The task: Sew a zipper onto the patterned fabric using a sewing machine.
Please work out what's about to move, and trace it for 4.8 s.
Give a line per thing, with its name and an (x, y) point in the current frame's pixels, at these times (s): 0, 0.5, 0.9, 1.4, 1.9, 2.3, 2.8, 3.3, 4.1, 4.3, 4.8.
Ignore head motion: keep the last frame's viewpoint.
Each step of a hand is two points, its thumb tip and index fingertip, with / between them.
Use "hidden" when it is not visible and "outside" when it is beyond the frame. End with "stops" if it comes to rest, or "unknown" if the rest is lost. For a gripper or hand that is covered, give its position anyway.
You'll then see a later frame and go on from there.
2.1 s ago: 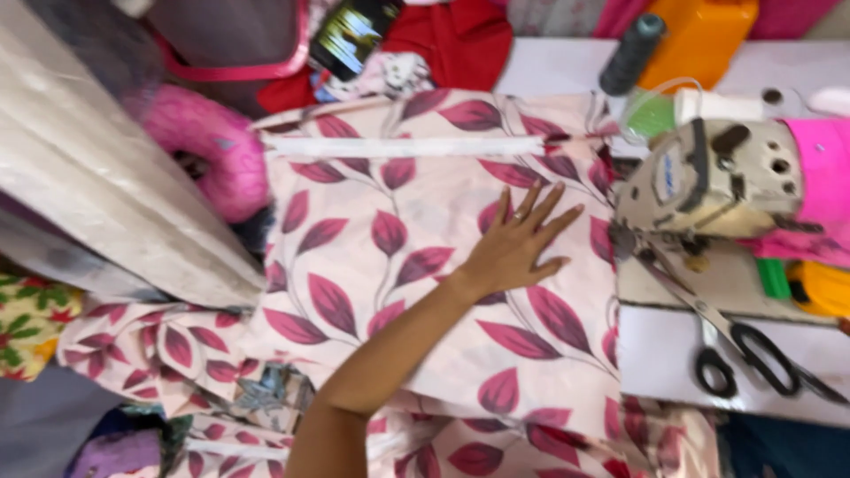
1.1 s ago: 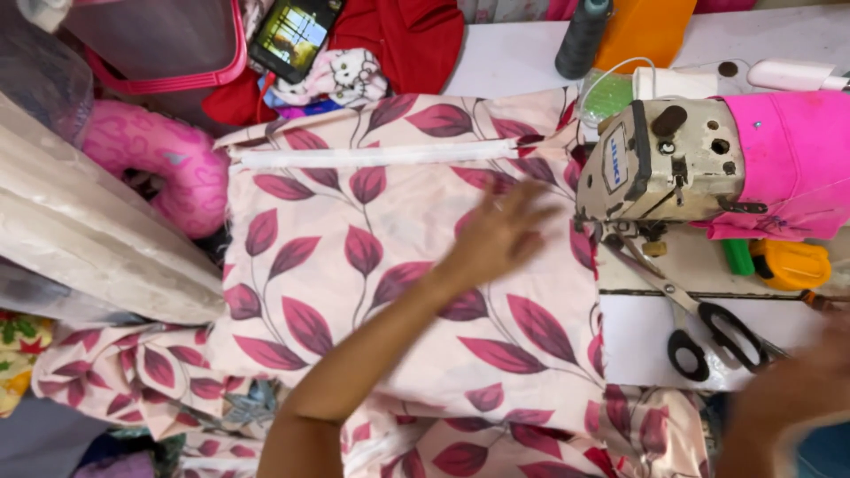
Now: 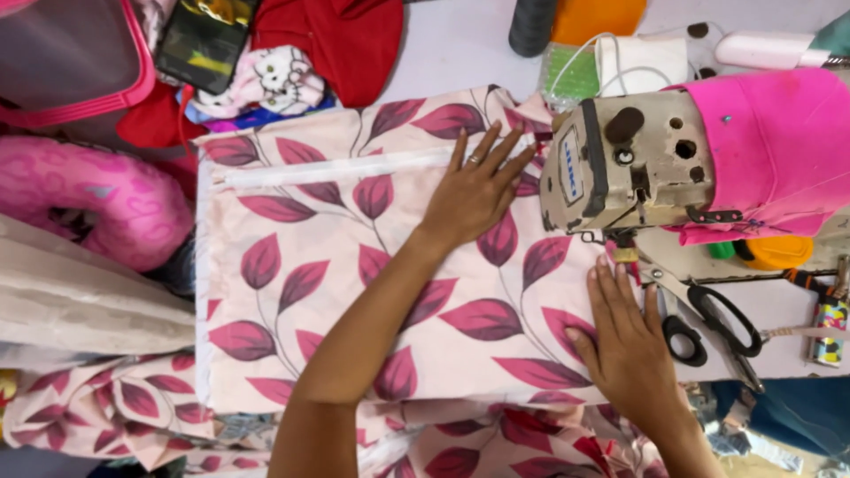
left hand: (521, 185)/(535, 148) (528, 231)/(527, 176) (540, 243)/(534, 174) (544, 246)/(535, 178) (543, 248)/(533, 177) (542, 249)/(533, 178) (529, 236)/(522, 182) (518, 234)/(517, 194) (530, 230)/(529, 199) (531, 232)/(529, 237) (533, 255)/(521, 271)
right hand: (569, 332)/(591, 273) (563, 343)/(584, 284) (566, 345)/(588, 287) (566, 349)/(590, 290) (566, 350)/(589, 290) (566, 347)/(585, 292) (552, 213)/(574, 213) (545, 199)/(576, 197) (560, 218)/(566, 215) (546, 206)/(561, 216) (542, 249)/(527, 224)

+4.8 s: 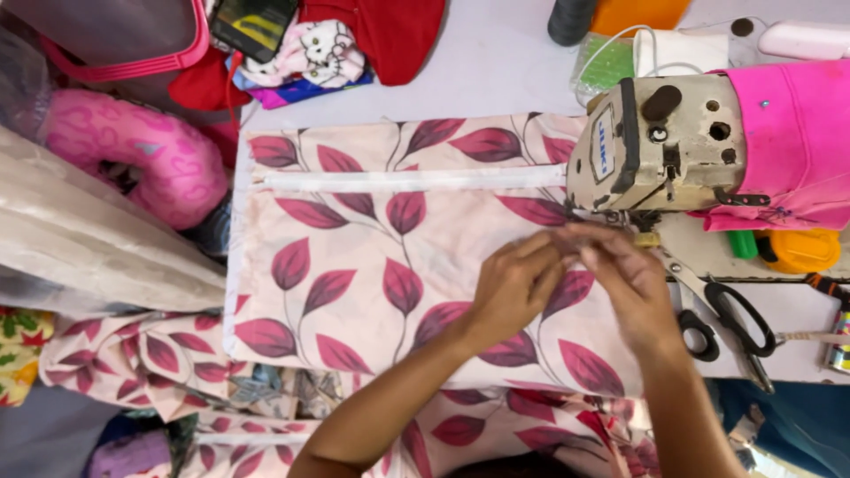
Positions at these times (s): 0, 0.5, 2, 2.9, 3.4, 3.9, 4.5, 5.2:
black-handled scissors: (704, 295) (704, 295) (781, 343) (618, 349) (787, 295) (759, 284) stops
left hand: (578, 258)/(563, 274) (618, 404)/(598, 393) (536, 253)/(537, 250) (544, 265)/(540, 262) (576, 233)/(572, 230) (566, 227)/(566, 226) (560, 230)/(569, 227) (563, 233)/(574, 223)
right hand: (586, 253)/(571, 226) (610, 350)/(593, 360) (786, 401)/(792, 331) (605, 386)/(592, 371) (794, 341)/(809, 288) (672, 323)/(667, 315) (655, 319)/(648, 313) (604, 245)/(629, 217)

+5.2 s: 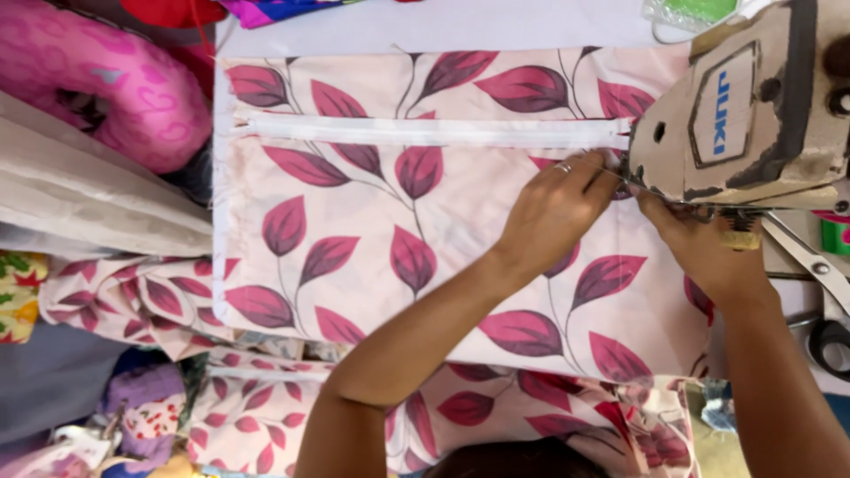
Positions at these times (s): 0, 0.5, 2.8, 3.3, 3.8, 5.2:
pink leaf-patterned fabric with white zipper: (465, 272) (465, 272) (465, 272) (465, 272) (465, 272) (537, 358)
left hand: (595, 184)/(610, 173) (586, 184)/(607, 179) (622, 226)/(625, 217) (622, 232)/(626, 221) (412, 193)/(384, 147) (529, 386)/(521, 367)
right hand: (637, 198)/(670, 168) (639, 188)/(671, 148) unknown

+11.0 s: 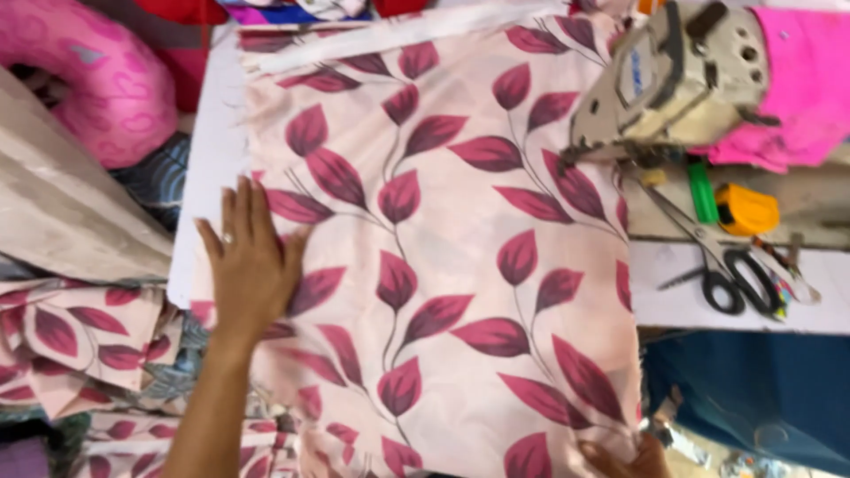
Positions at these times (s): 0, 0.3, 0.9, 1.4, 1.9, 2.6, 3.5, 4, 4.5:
pink leaf-patterned fabric with white zipper: (438, 252) (433, 272) (447, 273) (431, 235) (427, 244) (418, 251) (427, 269) (426, 276) (432, 259)
left hand: (305, 229)/(258, 185) (298, 224)/(251, 172) (529, 137)/(549, 137) (572, 102)/(584, 111) (574, 105)/(586, 101) (597, 105)/(586, 87) (610, 94)/(595, 67) unknown
right hand: (597, 455)/(597, 432) (565, 457)/(593, 451) outside/(571, 464) (589, 468)/(568, 445) (589, 466)/(564, 453) (606, 469)/(576, 452) (623, 477)/(599, 456) (643, 466)/(609, 446) (610, 438)/(599, 429)

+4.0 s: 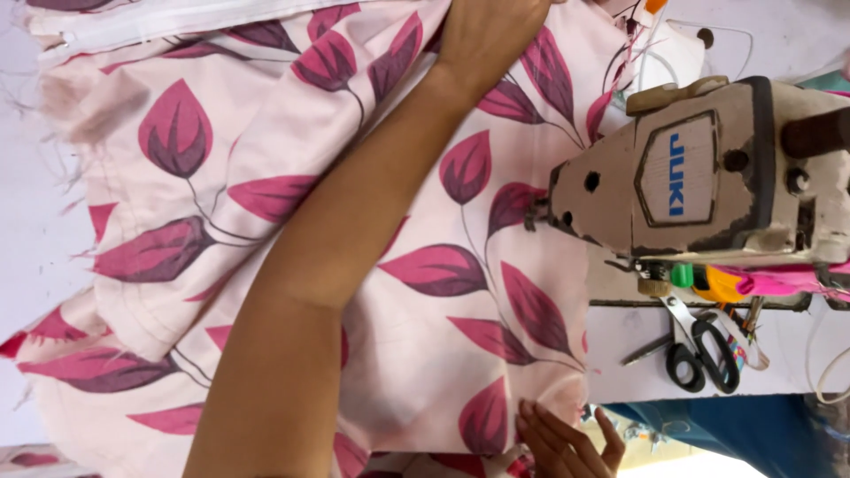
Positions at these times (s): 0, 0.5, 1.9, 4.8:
pink leaf-patterned fabric with white zipper: (332, 232) (340, 212) (323, 181) (339, 148)
right hand: (549, 435)/(518, 416) (521, 407)/(511, 399) (504, 347)/(489, 338) (800, 392)/(814, 390)

